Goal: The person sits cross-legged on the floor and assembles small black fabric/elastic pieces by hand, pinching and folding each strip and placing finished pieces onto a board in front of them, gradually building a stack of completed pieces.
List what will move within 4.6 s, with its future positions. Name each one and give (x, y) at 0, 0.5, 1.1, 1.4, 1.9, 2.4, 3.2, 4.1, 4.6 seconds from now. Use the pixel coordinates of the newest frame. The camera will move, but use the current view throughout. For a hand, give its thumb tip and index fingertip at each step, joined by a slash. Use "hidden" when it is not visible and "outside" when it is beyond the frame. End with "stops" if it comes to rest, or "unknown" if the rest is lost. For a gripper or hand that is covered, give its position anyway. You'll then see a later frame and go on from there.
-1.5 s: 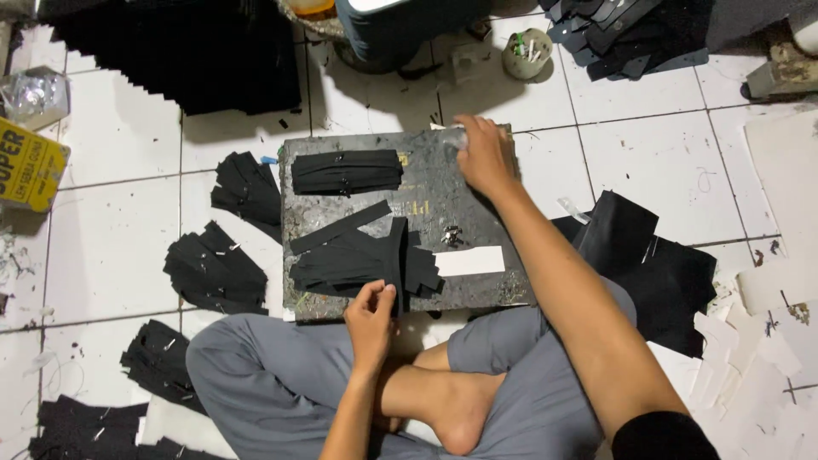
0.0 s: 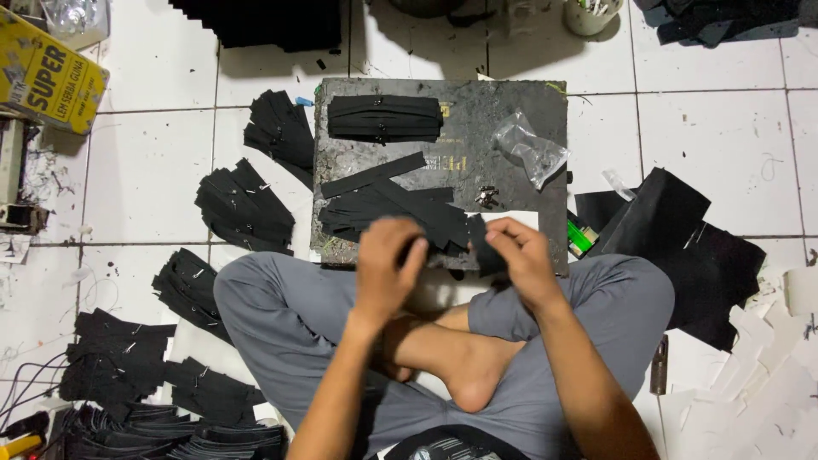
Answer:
black zipper strip: (483, 243) (512, 231) (432, 251) (421, 265) (447, 280) (442, 289) (443, 265) (426, 266) (428, 270)
black zipper strip: (373, 175) (378, 186) (384, 199) (384, 199) hidden hidden hidden hidden hidden
small metal zipper slider: hidden hidden hidden hidden hidden hidden hidden (477, 194) (496, 221)
left hand: (424, 241)/(424, 233) (426, 241)/(411, 186) (418, 257)/(427, 266) (415, 263)/(418, 260) (445, 276)/(445, 269) (430, 273)/(433, 276) (440, 263)/(439, 258) (430, 266)/(429, 261) (427, 269)/(428, 265)
right hand: (487, 235)/(478, 237) (526, 229)/(516, 236) (449, 268)/(444, 269) (442, 281)/(436, 284) (458, 275)/(452, 273) (450, 279)/(445, 276) (451, 259)/(447, 254) (479, 198)/(485, 192) (507, 219)/(504, 210)

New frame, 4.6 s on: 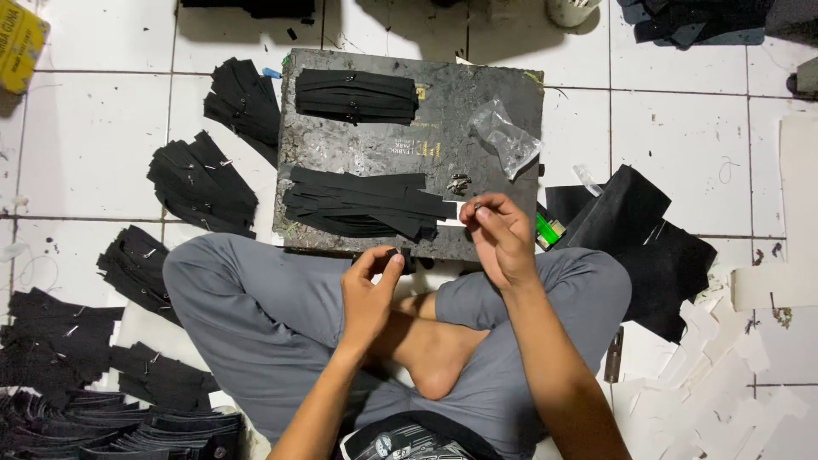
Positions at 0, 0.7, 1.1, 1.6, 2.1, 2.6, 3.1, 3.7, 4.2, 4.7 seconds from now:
black zipper strip: (400, 259) (432, 250) (434, 253) (432, 255) (431, 258) (427, 250) (428, 260) (426, 268) (430, 261) (427, 269)
small metal zipper slider: (470, 212) (451, 237) (442, 243) (436, 251) (433, 253) (426, 243) (426, 249) (428, 252) (430, 255) hidden
left hand: (399, 259)/(400, 254) (430, 254)/(431, 250) (430, 254)/(429, 257) (428, 256)/(427, 259) (426, 259)/(424, 260) (425, 254)/(425, 253) (418, 252)/(419, 255) (423, 260)/(424, 260) stops
right hand: (481, 211)/(478, 202) (462, 238)/(457, 228) (447, 247)/(446, 235) (443, 253)/(441, 245) (439, 260)/(436, 253) (432, 245)/(431, 236) (433, 247)/(428, 244) (437, 256)/(435, 259) stops

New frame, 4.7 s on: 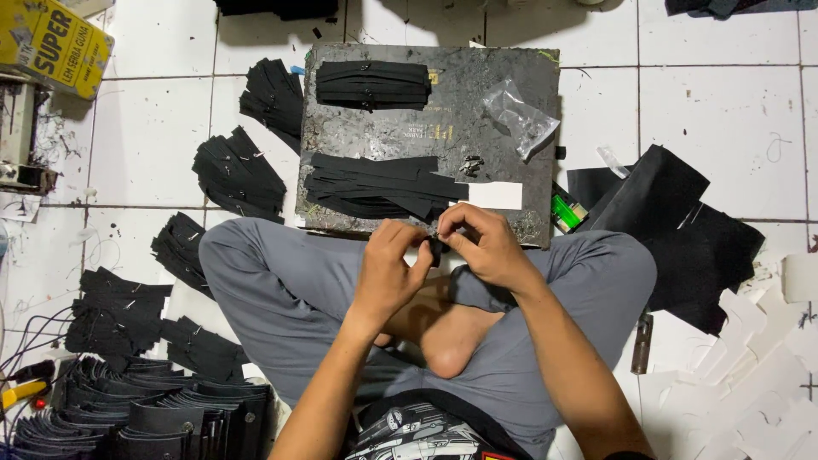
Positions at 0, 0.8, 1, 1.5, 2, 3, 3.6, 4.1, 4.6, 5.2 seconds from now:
black zipper strip: (433, 247) (429, 251) (433, 244) (430, 232) (432, 237) (430, 227) stops
left hand: (426, 242)/(428, 239) (426, 252)/(425, 249) (429, 245)/(427, 243) (431, 237)/(432, 231) (433, 238)/(435, 234) (434, 236)/(436, 232) (433, 231)/(434, 230) (427, 227)/(428, 223) (436, 231)/(438, 226) (430, 231)/(437, 231)
right hand: (442, 233)/(442, 233) (445, 245)/(443, 246) (448, 239)/(443, 233) (436, 240)/(436, 235) (436, 230)/(436, 225) (435, 229)/(435, 218) (433, 229)/(434, 220) (447, 218)/(440, 214) (446, 219)/(442, 219) (436, 223)/(434, 224)

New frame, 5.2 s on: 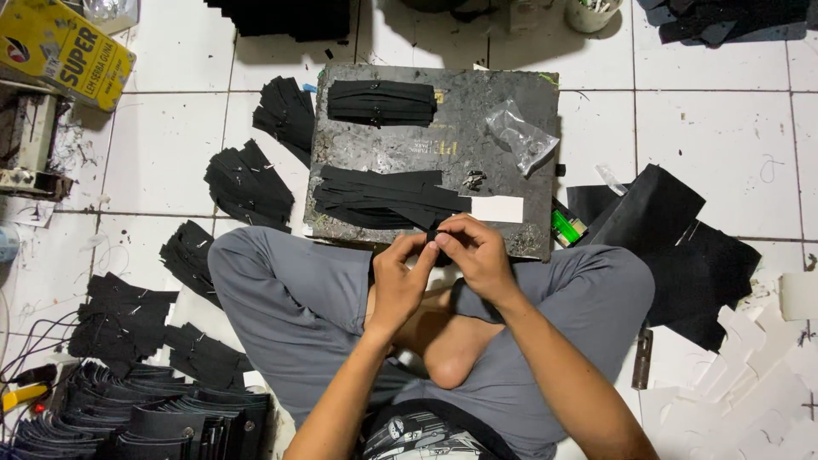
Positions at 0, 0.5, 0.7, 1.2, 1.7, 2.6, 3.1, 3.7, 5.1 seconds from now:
left hand: (432, 244)/(438, 243) (432, 246)/(437, 245) (430, 245)/(435, 244) (433, 247)/(437, 248) (430, 248)/(434, 250) (435, 247)/(436, 242) (428, 246)/(431, 244) (430, 245)/(432, 243) (398, 228)/(399, 229)

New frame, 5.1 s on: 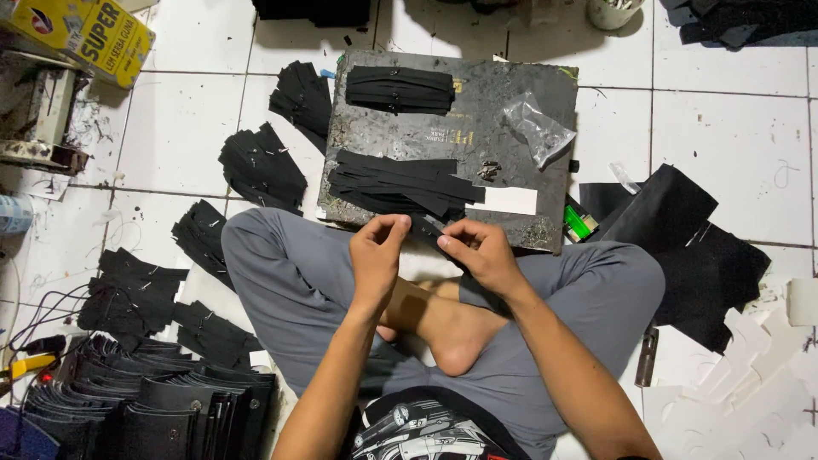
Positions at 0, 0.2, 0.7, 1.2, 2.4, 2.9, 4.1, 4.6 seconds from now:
black zipper strip: (428, 230) (427, 233) (417, 233) (413, 235) (404, 83) (394, 94) (398, 87) (398, 87)
black zipper strip: hidden hidden hidden hidden hidden hidden (433, 201) (445, 230)
small metal zipper slider: (431, 226) (430, 229) hidden hidden (394, 87) stops
left hand: (408, 219)/(410, 220) (413, 225)/(416, 226) (395, 223)/(396, 223) (416, 237)/(415, 240) (343, 103)/(325, 92) (363, 119)/(368, 79) (414, 236)/(427, 226) (453, 234)/(462, 236)
right hand: (442, 243)/(441, 240) (441, 242)/(440, 241) (440, 244)/(433, 240) (437, 245)/(431, 237) (468, 88)/(478, 67) (423, 123)/(418, 79) (456, 206)/(453, 205) (462, 238)/(464, 228)

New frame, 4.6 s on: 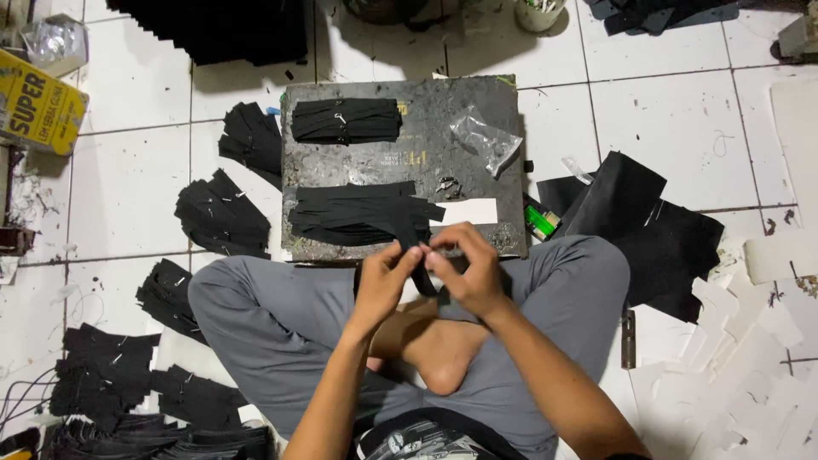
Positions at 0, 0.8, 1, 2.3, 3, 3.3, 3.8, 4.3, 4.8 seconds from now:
black zipper strip: (413, 249) (433, 258) (427, 259) (422, 238) (415, 244) (416, 249) (417, 240) stops
small metal zipper slider: hidden hidden hidden hidden (451, 182) (450, 208) (442, 213) (433, 217) (434, 219)
left hand: (421, 251)/(430, 252) (427, 248)/(428, 248) (421, 251)/(424, 253) (419, 239)/(419, 236) (417, 248)/(419, 244) (413, 246)/(417, 242) (408, 243)/(412, 237) (412, 242)/(416, 238) (414, 250)/(415, 244)
right hand: (429, 256)/(430, 246) (437, 255)/(435, 244) (431, 257)/(428, 246) (432, 226)/(430, 226) (456, 189)/(452, 184) (458, 207)/(449, 199) (450, 211)/(440, 201) (441, 221)/(436, 208) (448, 213)/(440, 207)

